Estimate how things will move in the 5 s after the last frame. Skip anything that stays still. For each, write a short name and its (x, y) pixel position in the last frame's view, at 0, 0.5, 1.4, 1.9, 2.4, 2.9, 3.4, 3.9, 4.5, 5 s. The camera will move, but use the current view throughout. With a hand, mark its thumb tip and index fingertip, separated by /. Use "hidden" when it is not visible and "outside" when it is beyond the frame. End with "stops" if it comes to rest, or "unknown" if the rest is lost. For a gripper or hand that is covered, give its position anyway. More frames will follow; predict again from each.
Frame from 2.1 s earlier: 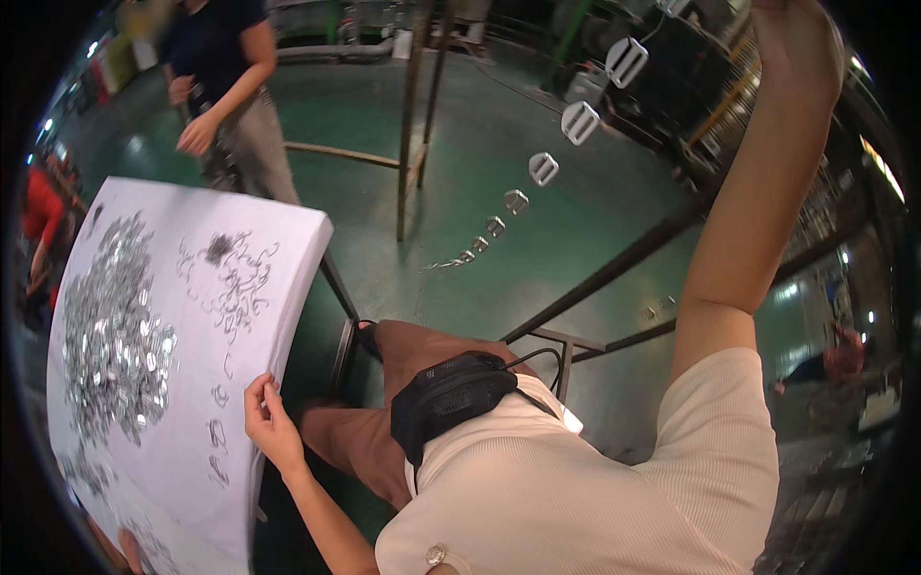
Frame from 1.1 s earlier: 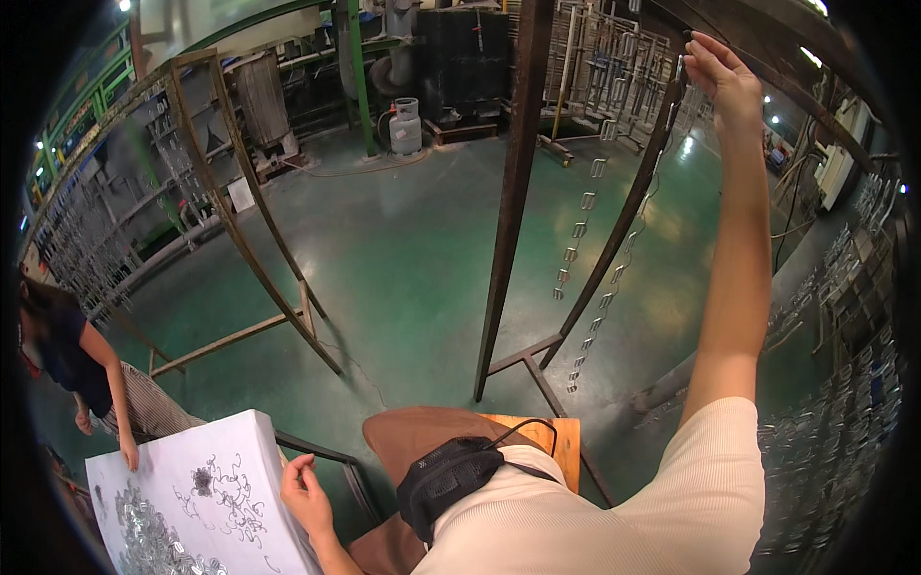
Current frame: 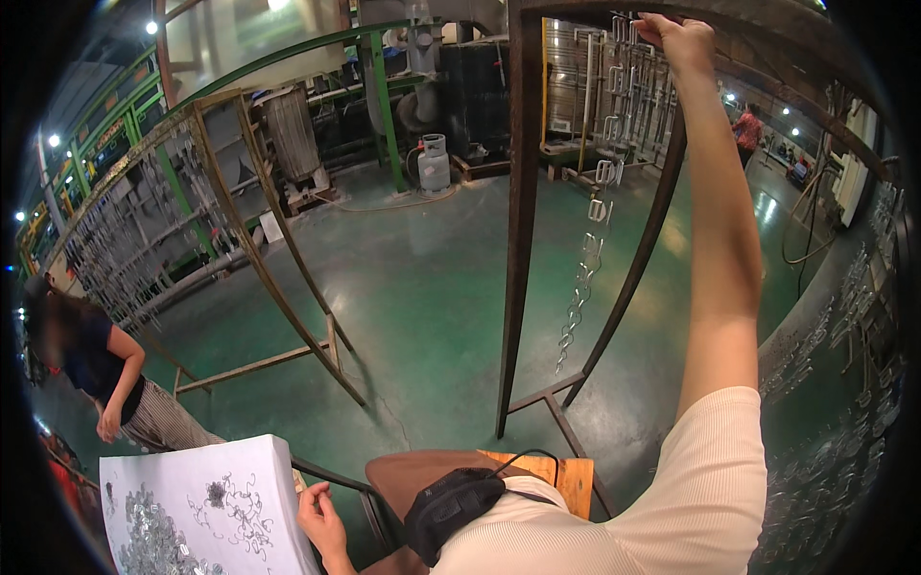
long chain of metal buckles: (604, 210) (604, 239) (604, 239) (604, 239) (604, 239) hidden hidden hidden hidden hidden
short chain of buckles and hooks: hidden hidden (568, 362) (566, 370) (565, 363) (416, 376) (236, 492) (238, 568) (227, 573) outside
silver metal buckle: hidden hidden hidden hidden hidden hidden hidden outside (215, 574) hidden
left hand: (321, 496)/(325, 488) (324, 501)/(328, 492) (337, 505)/(342, 496) (336, 506)/(342, 498) (342, 506)/(345, 498) (297, 544)/(294, 538) outside outside outside/(210, 571) outside

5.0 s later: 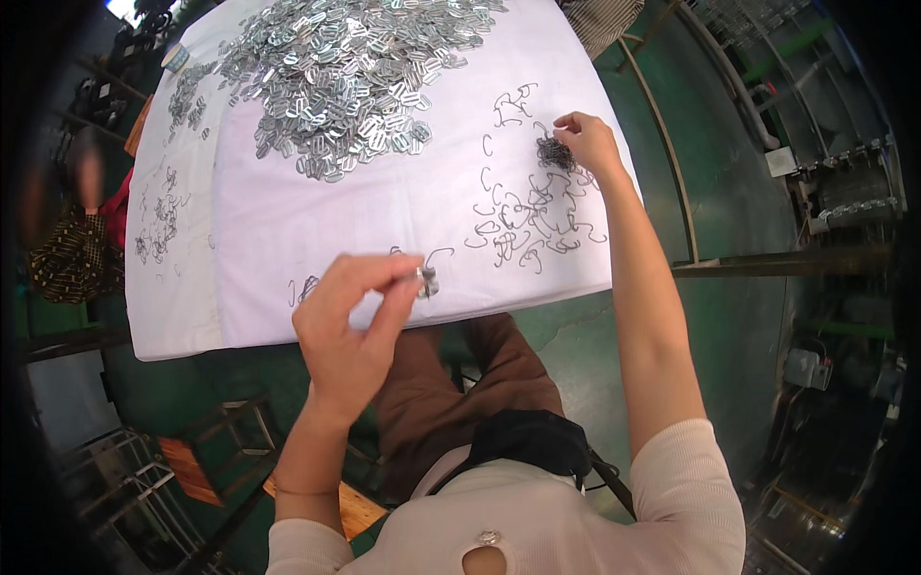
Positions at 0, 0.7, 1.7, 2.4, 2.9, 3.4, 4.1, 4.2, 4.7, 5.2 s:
short chain of buckles and hooks: (427, 280) (472, 371) (481, 386) (494, 389) (493, 397) (501, 403) (537, 378) (537, 381) (524, 389) (508, 409)
left hand: (406, 277)/(408, 261) (459, 374)/(460, 363) (472, 403)/(474, 392) (487, 406)/(487, 395) (479, 401)/(483, 390) (485, 401)/(482, 398) (405, 142)/(397, 135) (406, 137)/(397, 132) (405, 188)/(407, 178) (493, 392)/(500, 374)
right hand: (553, 136)/(558, 128) (531, 139)/(534, 124) (579, 150)/(584, 149) (530, 157)/(530, 152) (510, 180)/(513, 175) (524, 400)/(543, 392) (556, 397)/(577, 403) (555, 397)/(577, 405) (534, 403)/(555, 411) (519, 415)/(538, 422)

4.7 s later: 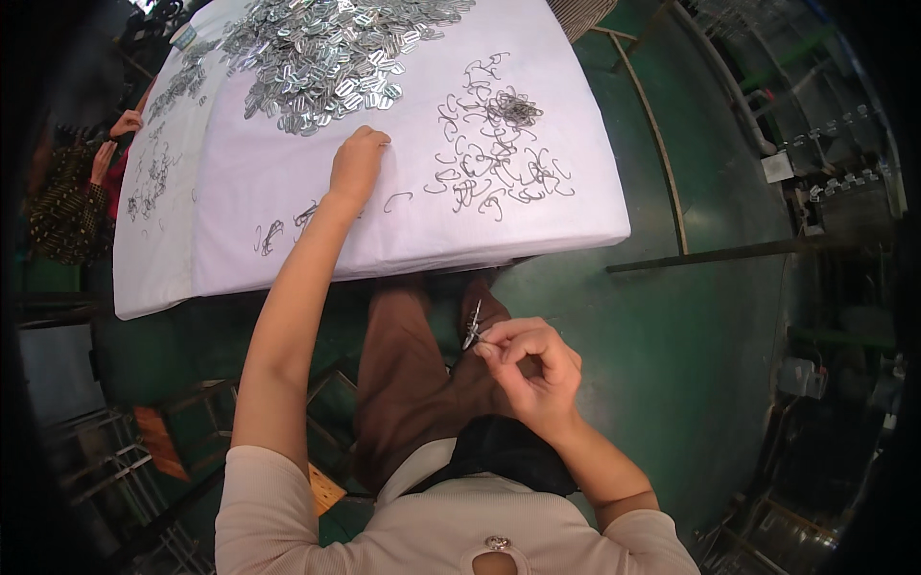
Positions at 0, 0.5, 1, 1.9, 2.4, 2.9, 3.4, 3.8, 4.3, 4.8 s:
short chain of buckles and hooks: (472, 329) (455, 353) (464, 342) (443, 298) (472, 300) (483, 309) (483, 298) (483, 295) (467, 295) (461, 308)
silver metal buckle: hidden hidden hidden hidden hidden hidden hidden (393, 97) (461, 262) hidden
curved wire hook: hidden hidden hidden hidden (510, 194) (491, 291) hidden hidden hidden hidden
left hand: (380, 145)/(383, 137) (439, 332)/(447, 310) (446, 341)/(447, 324) (446, 318)/(449, 303) (462, 309)/(465, 295) (467, 315)/(469, 306) (391, 113)/(383, 108) (396, 92)/(392, 91) (455, 253)/(463, 239) (455, 301)/(460, 281)
right hand: (485, 348)/(507, 358) (468, 363)/(488, 370) (475, 351)/(491, 360) (482, 117)/(481, 117) (507, 179)/(515, 167) (500, 308)/(520, 294) (512, 323)/(538, 316) (508, 315)/(528, 307) (488, 307)/(505, 303) (497, 218)/(504, 211)

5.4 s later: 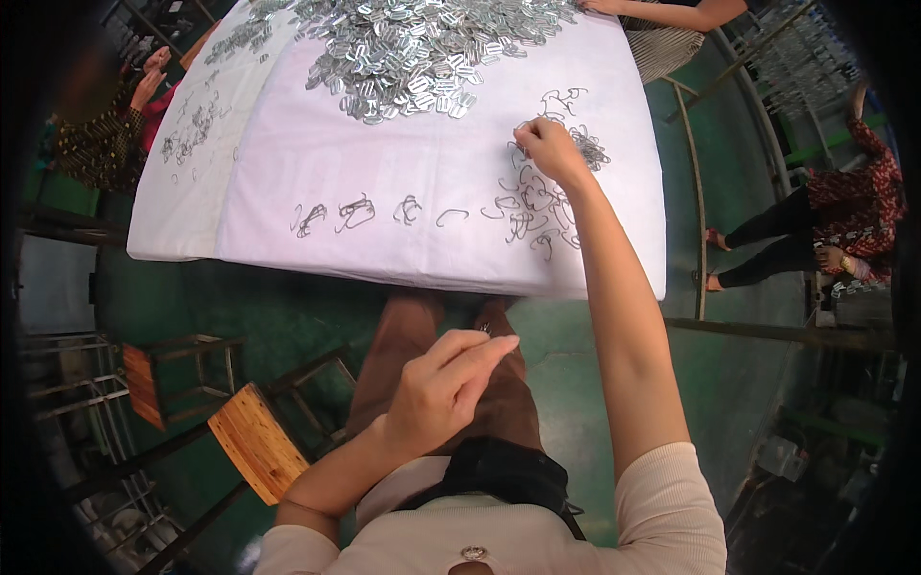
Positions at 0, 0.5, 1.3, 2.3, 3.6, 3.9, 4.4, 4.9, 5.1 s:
short chain of buckles and hooks: (484, 332) (515, 344) (522, 343) (484, 361) (478, 359) (499, 360) (512, 342) (510, 331) (497, 336)
silver metal buckle: hidden hidden hidden (480, 353) (478, 358) (499, 358) hidden hidden hidden
silver metal buckle: hidden hidden hidden hidden hidden hidden hidden (477, 177) (489, 288)
curved wire hook: (514, 145) (537, 352) hidden hidden hidden hidden hidden hidden hidden
curved wire hook: hidden hidden hidden hidden (536, 286) (519, 357) hidden hidden hidden
left hand: (481, 357)/(509, 338) (502, 348)/(501, 334) (476, 103)/(468, 99) (472, 361)/(478, 347) (467, 365)/(473, 351) (487, 365)/(483, 351) (465, 118)/(457, 106) (478, 184)/(480, 173) (487, 290)/(498, 278)
right hand: (517, 135)/(522, 140) (547, 355)/(565, 334) (545, 374)/(565, 375) (493, 374)/(503, 373) (543, 283)/(552, 273) (527, 365)/(545, 361) (548, 365)/(566, 372) (537, 350)/(543, 355) (521, 347)/(533, 351)

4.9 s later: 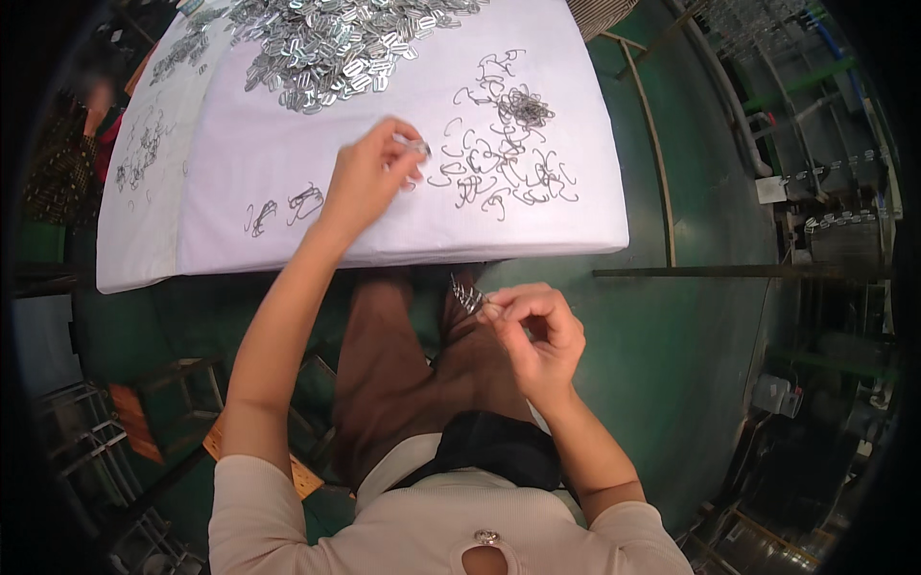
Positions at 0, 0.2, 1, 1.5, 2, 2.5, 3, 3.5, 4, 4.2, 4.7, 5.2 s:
short chain of buckles and hooks: (468, 295) (456, 302) (455, 290) (456, 316) (458, 316) (440, 313) (452, 306) (454, 329) (455, 331) (453, 337) (427, 318) (439, 335)
silver metal buckle: (417, 148) (440, 254) hidden hidden hidden hidden hidden hidden hidden hidden hidden hidden
silver metal buckle: hidden hidden hidden hidden hidden (371, 87) (407, 102) (445, 315) (452, 326) (453, 337) (447, 347) (439, 335)
curved wire hook: hidden hidden hidden (527, 155) (467, 299) hidden hidden hidden hidden hidden hidden hidden
curved wire hook: hidden hidden hidden hidden hidden hidden hidden hidden hidden hidden (504, 129) (502, 218)
left hand: (419, 154)/(420, 144) (438, 256)/(447, 243) (451, 314)/(457, 303) (448, 322)/(456, 303) (439, 319)/(436, 307) (378, 92)/(367, 87) (409, 117)/(406, 105) (439, 321)/(446, 308) (446, 333)/(456, 320) (448, 344)/(456, 326) (443, 354)/(450, 334) (432, 342)/(444, 323)
right hand: (498, 310)/(506, 315) (482, 310)/(494, 312) (515, 149)/(519, 148) (527, 153)/(527, 160) (476, 311)/(491, 308) (482, 339)/(495, 342) (478, 332)/(487, 338) (466, 340)/(475, 347) (466, 345)/(477, 355) (473, 340)/(491, 337) (500, 133)/(511, 138) (504, 208)/(507, 201)

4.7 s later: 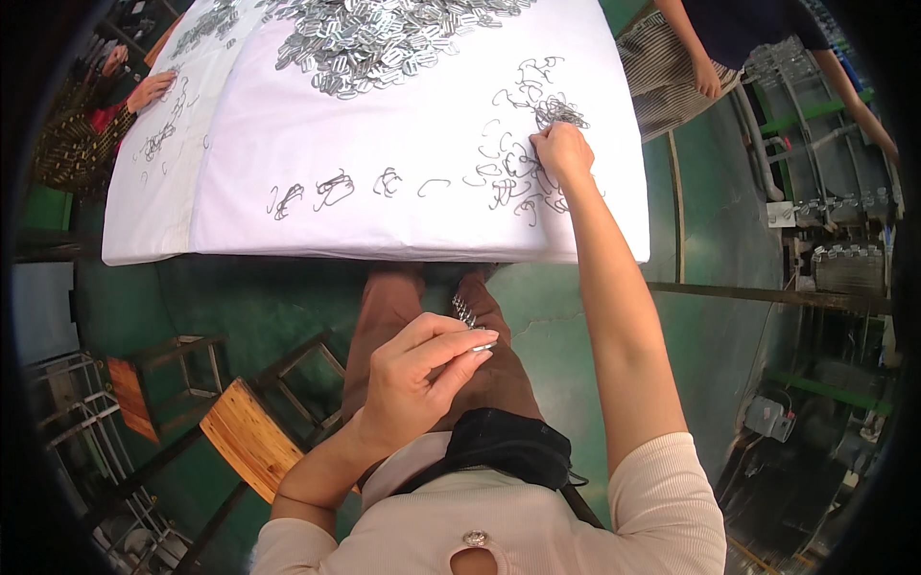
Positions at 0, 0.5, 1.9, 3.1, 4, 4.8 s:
short chain of buckles and hooks: (466, 316) (478, 333) (490, 311) (474, 324) (495, 321) (486, 322)
silver metal buckle: hidden hidden (430, 86) (474, 324) (495, 321) hidden
curved wire hook: (538, 134) (542, 223) hidden hidden hidden hidden
curved wire hook: hidden hidden hidden hidden (538, 174) (534, 324)
left hand: (479, 353)/(489, 333) (468, 340)/(485, 322) (426, 88)/(430, 87) (452, 329)/(457, 319) (482, 327)/(489, 318) (418, 157)/(417, 151)
right hand: (535, 138)/(544, 143) (546, 214)/(548, 207) (524, 337)/(550, 346) (554, 142)/(554, 143) (542, 171)/(542, 167) (537, 335)/(565, 341)

